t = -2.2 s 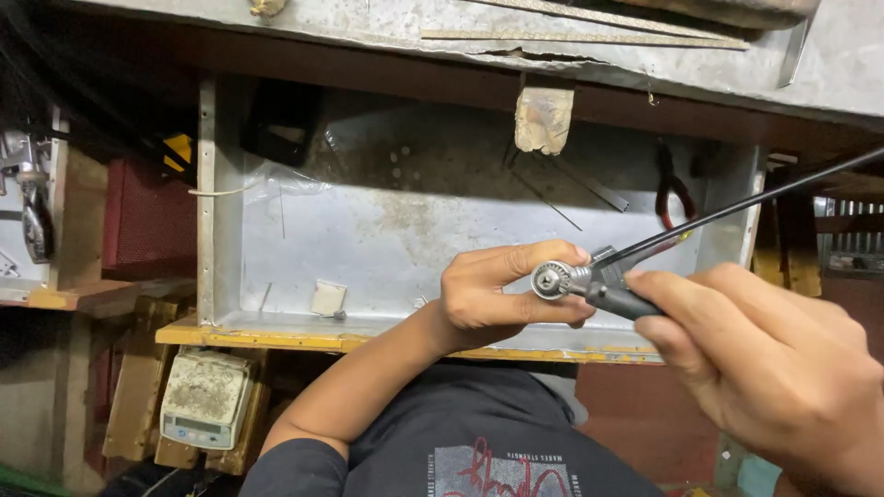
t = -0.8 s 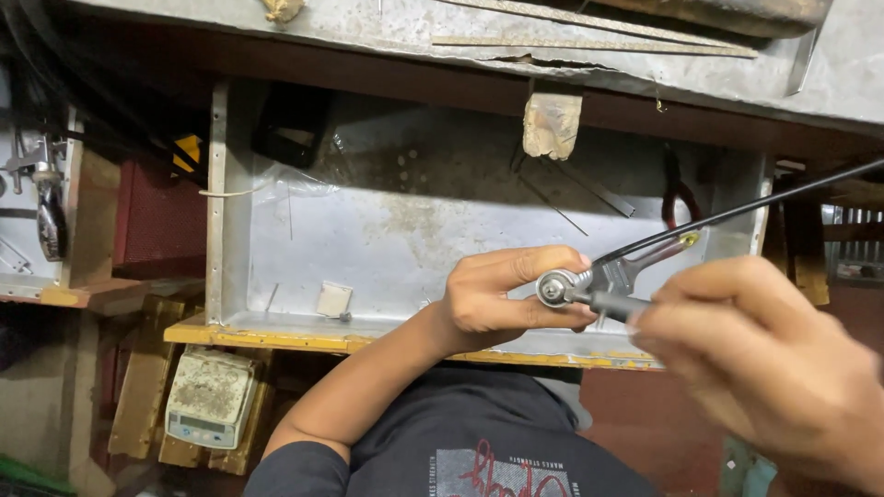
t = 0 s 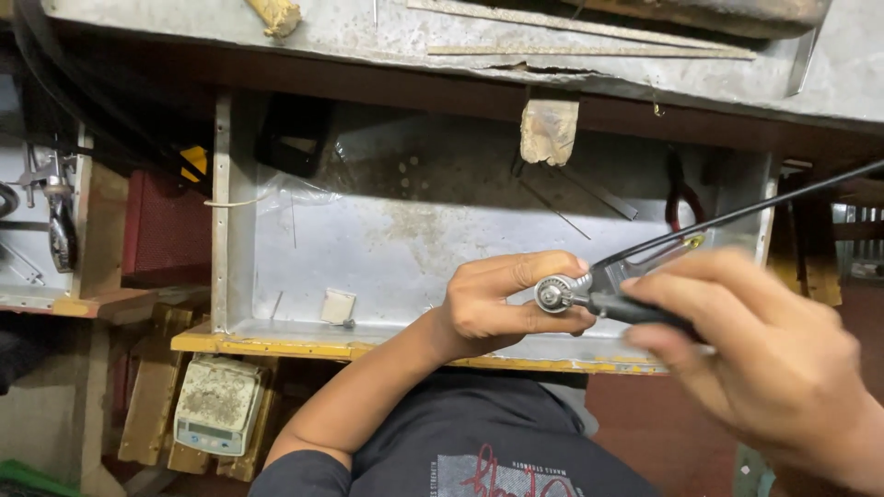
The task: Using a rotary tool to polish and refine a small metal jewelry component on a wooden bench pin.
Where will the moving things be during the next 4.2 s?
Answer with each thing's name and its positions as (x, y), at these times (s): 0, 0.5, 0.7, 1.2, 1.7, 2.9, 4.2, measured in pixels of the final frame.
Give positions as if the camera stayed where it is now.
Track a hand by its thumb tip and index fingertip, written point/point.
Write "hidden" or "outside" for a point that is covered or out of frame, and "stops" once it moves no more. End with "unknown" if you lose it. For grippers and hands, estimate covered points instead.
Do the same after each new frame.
silver rotary tool handpiece with flexible shaft: (558, 294) (558, 301) (571, 308) (576, 308) (576, 308) (568, 285) (550, 289)
chuck key with black handle: (635, 309) (703, 295) (660, 288) (653, 323) (655, 324) (662, 296) (648, 324)
left hand: (584, 312)/(583, 315) (575, 322)/(583, 326) (577, 338)/(590, 343) (526, 299)/(517, 275) (523, 296)/(500, 274) (554, 301)/(506, 263) (541, 301)/(511, 293)
right hand: (635, 334)/(633, 285) (698, 336)/(698, 264) (624, 316)/(628, 303) (574, 334)/(632, 335) (576, 334)/(632, 336) (648, 330)/(635, 280) (668, 386)/(625, 359)

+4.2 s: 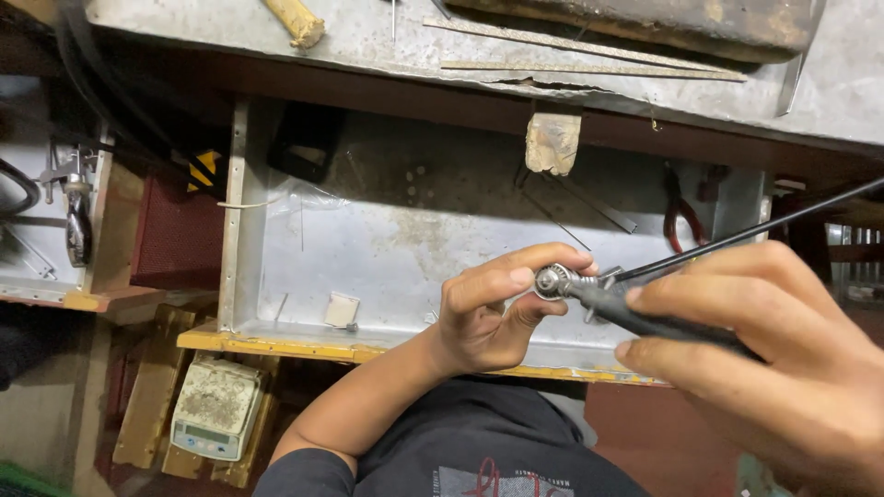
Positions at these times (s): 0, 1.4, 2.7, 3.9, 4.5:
silver rotary tool handpiece with flexible shaft: (557, 283) (561, 288) (553, 283) (556, 277) (583, 278)
chuck key with black handle: (649, 316) (623, 309) (642, 322) (648, 319) (664, 320)
left hand: (547, 297)/(521, 283) (561, 307)/(541, 291) (550, 299)/(525, 286) (556, 302)/(541, 265) (588, 294)/(576, 275)
right hand: (668, 373)/(628, 350) (642, 328)/(632, 287) (626, 365)/(608, 315) (626, 348)/(642, 294) (633, 327)/(659, 298)

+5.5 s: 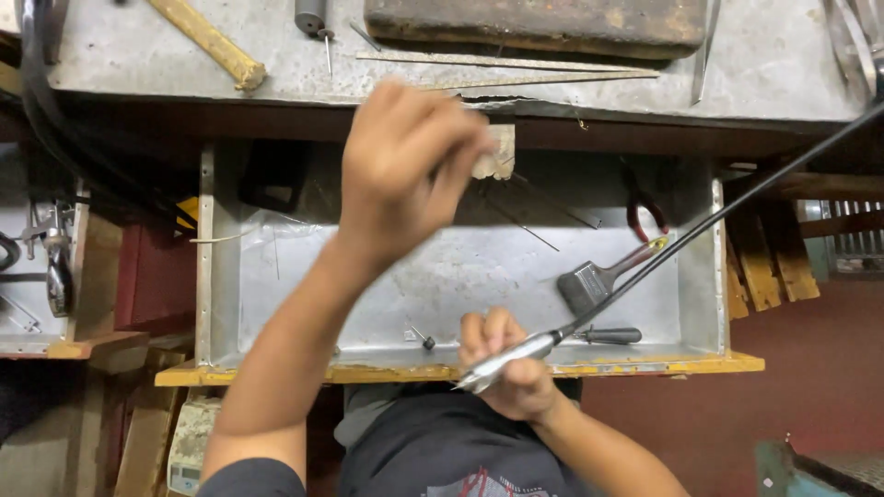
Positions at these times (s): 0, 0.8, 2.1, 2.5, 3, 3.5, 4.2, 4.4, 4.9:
silver rotary tool handpiece with flexible shaft: (508, 360) (487, 372) (585, 277) (609, 198) (584, 204) (570, 204) (565, 203) (564, 205) (550, 209)
long thin metal strip: (518, 83) (528, 87) (409, 184) (405, 186) (403, 192) (392, 192) (395, 194) (393, 194) (380, 192)
left hand: (486, 126)/(473, 148) (497, 70)/(470, 96) (412, 178)/(423, 176) (441, 166)/(446, 165) (452, 175)/(483, 153) (459, 174)/(477, 161) (463, 164)/(481, 154) (458, 160)/(469, 160) (455, 155)/(454, 163)
right hand: (506, 372)/(499, 353) (456, 371)/(452, 359) (588, 288)/(571, 266) (580, 194)/(620, 171) (544, 187)/(574, 170) (530, 186)/(560, 171) (529, 187)/(558, 170) (529, 188)/(557, 171) (514, 198)/(547, 176)

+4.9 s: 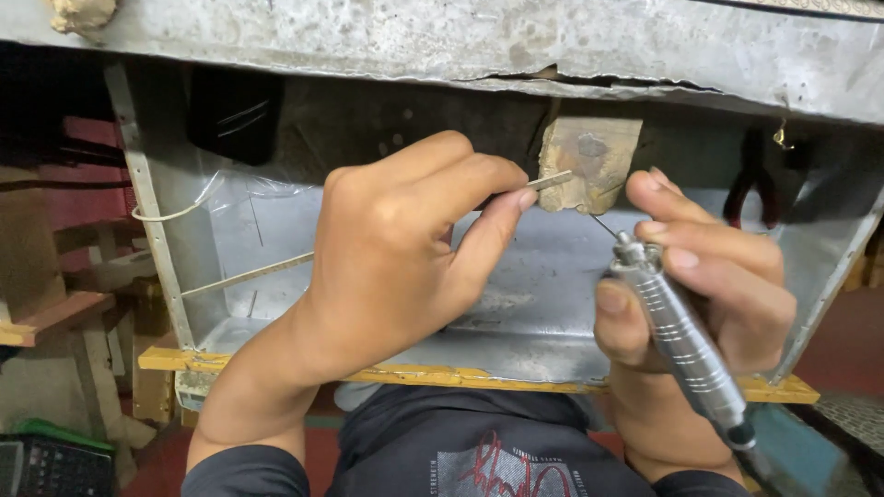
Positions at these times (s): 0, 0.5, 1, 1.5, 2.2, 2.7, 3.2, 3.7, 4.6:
silver rotary tool handpiece with flexible shaft: (680, 335) (625, 311) (623, 309) (633, 313) (638, 323) (645, 328) stops
long thin metal strip: (377, 235) (382, 234) (381, 234) (383, 237) (342, 370) (324, 429) (330, 421) stops
left hand: (517, 184)/(514, 201) (512, 186)/(520, 194) (515, 186)/(523, 199) (519, 194)/(526, 198) (400, 382)/(427, 367) (398, 377)/(416, 363) (408, 354)/(418, 351) stops
right hand: (613, 288)/(686, 258) (552, 257)/(619, 232) (549, 256)/(616, 231) (559, 265)/(632, 221) (574, 250)/(621, 230) (578, 256)/(621, 246) (582, 262)/(626, 254) stops

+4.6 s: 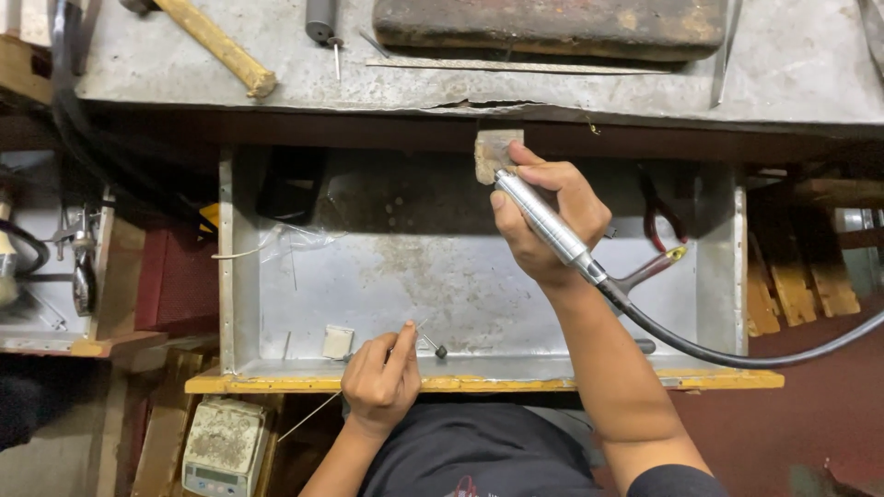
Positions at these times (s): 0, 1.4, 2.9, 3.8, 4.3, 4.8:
silver rotary tool handpiece with flexible shaft: (546, 222) (832, 450) (660, 362) (652, 347) (647, 347) (643, 341)
metal-lined wooden drawer with yellow edge: (483, 273) (470, 258) (475, 186) stops
left hand: (411, 332)/(412, 324) (519, 348)/(467, 346) (452, 307)/(446, 293) stops
right hand: (499, 187)/(521, 176) (830, 424)/(842, 433) (655, 343)/(664, 360) (635, 340)/(642, 347) (632, 339)/(641, 347) (624, 336)/(634, 342)

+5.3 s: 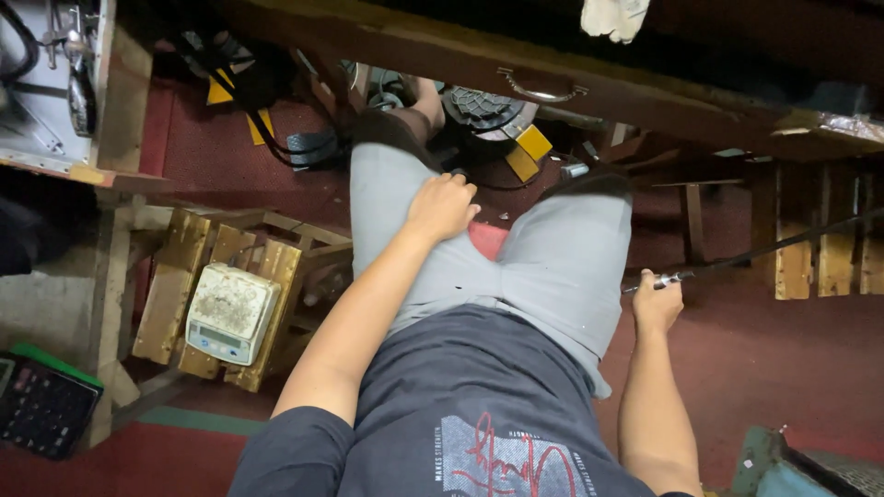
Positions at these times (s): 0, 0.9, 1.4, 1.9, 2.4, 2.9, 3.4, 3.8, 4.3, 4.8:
left hand: (475, 208)/(472, 193) (491, 194)/(491, 187) (541, 157)/(542, 149) (520, 151)/(524, 127) (515, 158)/(519, 136) (513, 160)/(519, 137) (510, 160)/(513, 144) (511, 159)/(515, 141) (515, 159)/(522, 133) (515, 158)/(523, 133)

